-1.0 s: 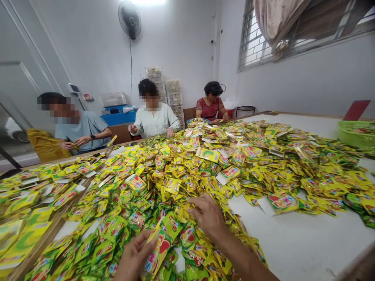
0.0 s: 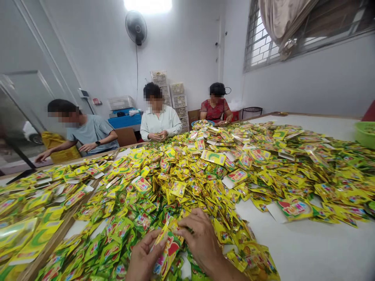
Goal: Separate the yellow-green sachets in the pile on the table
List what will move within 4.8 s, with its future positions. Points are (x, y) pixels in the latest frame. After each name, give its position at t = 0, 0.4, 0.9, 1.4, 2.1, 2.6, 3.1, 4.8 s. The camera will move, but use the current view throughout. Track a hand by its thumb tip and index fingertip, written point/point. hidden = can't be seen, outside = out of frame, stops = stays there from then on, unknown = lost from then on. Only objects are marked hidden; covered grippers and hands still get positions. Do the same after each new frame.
yellow watermelon-print carton: (166, 254) (164, 251) (169, 244) hidden hidden hidden hidden hidden
small stack of yellow and green sachets: hidden hidden hidden hidden hidden (176, 227) (180, 236) hidden
left hand: (168, 238)/(166, 232) (166, 238)/(165, 231) (169, 239)/(171, 230) (33, 172)/(7, 179) (169, 219)/(166, 215) (167, 219)/(168, 221) (169, 222)/(174, 230) unknown
right hand: (177, 227)/(176, 229) (177, 231)/(171, 236) (172, 239)/(172, 222) (191, 205)/(191, 198) (192, 211)/(188, 213) (180, 219)/(178, 220) (186, 228)/(177, 227) (217, 161)/(217, 161)

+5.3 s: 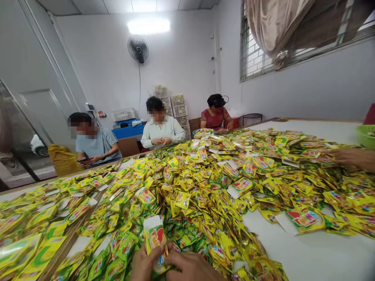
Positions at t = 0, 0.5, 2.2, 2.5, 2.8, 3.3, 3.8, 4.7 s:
yellow carton with green swirl: (156, 242) (185, 261) hidden hidden hidden hidden hidden hidden
yellow watermelon-print carton: (305, 221) (305, 221) (305, 221) (311, 222) (291, 220) (170, 262) (151, 268) hidden
small stack of yellow and green sachets: hidden hidden hidden hidden hidden hidden (198, 225) (189, 251)
left hand: (165, 238)/(164, 236) (195, 268)/(190, 248) unknown
right hand: (173, 272)/(171, 275) (191, 234)/(191, 237) (212, 216)/(209, 204) (285, 220)/(266, 199) (297, 232)/(285, 208) (210, 239)/(209, 238) (202, 220)/(196, 216) (187, 252)/(187, 239)

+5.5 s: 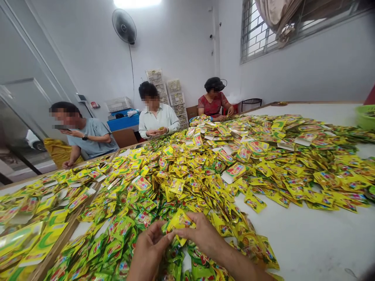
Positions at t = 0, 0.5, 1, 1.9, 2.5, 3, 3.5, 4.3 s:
yellow watermelon-print carton: hidden (159, 257) (168, 255) (170, 257) (168, 260) (167, 254) hidden hidden
small stack of yellow and green sachets: (179, 224) (179, 221) (181, 222) (175, 234) hidden hidden hidden hidden
left hand: (174, 232)/(168, 229) (165, 253)/(164, 246) (172, 248)/(171, 241) (174, 250)/(175, 240) (172, 247)/(177, 237) unknown
right hand: (177, 229)/(179, 228) (180, 223)/(186, 224) (180, 220)/(190, 223) (174, 236)/(179, 238) (174, 247)/(178, 259) (170, 247)/(174, 256) (198, 211)/(196, 210) (188, 213)/(190, 220)

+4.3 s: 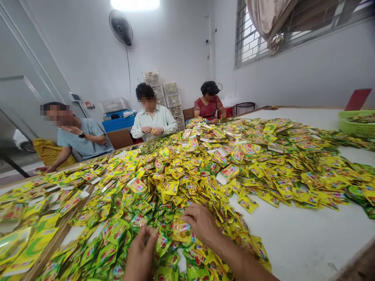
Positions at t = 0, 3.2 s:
yellow watermelon-print carton: (229, 173) (169, 244)
yellow sachet: (181, 229) (181, 214)
left hand: (161, 230)/(156, 241) (171, 250)/(171, 237)
right hand: (182, 215)/(184, 221) (176, 218)/(182, 213)

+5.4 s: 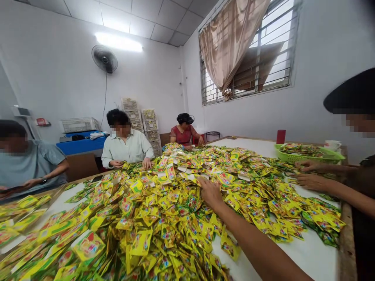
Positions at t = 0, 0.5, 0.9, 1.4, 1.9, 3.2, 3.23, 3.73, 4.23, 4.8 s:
yellow watermelon-print carton: hidden (151, 270) (151, 278) outside outside outside stops
right hand: (206, 189)/(197, 178) outside outside outside (144, 270)/(148, 260) outside outside outside outside outside

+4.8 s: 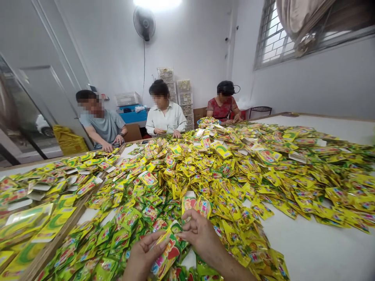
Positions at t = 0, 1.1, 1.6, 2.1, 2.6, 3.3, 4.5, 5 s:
yellow watermelon-print carton: (166, 254) (70, 174) hidden hidden hidden hidden hidden hidden
yellow watermelon-print carton: (203, 208) (203, 208) (196, 208) (173, 214) (166, 248) (173, 253) (161, 255) (166, 262)
yellow sachet: hidden hidden hidden hidden hidden (196, 243) (175, 227) hidden
left hand: (168, 241)/(167, 233) (75, 171)/(59, 173) (169, 217)/(170, 236) (158, 224)/(156, 220) (170, 236)/(167, 224) (177, 243)/(174, 242) (168, 237)/(163, 236) (176, 244)/(174, 242)
right hand: (177, 236)/(178, 224) (203, 199)/(204, 190) (204, 194)/(206, 187) (176, 219)/(184, 216) (225, 230)/(219, 230) (197, 236)/(193, 221) (204, 245)/(197, 235) (184, 227)/(184, 224)

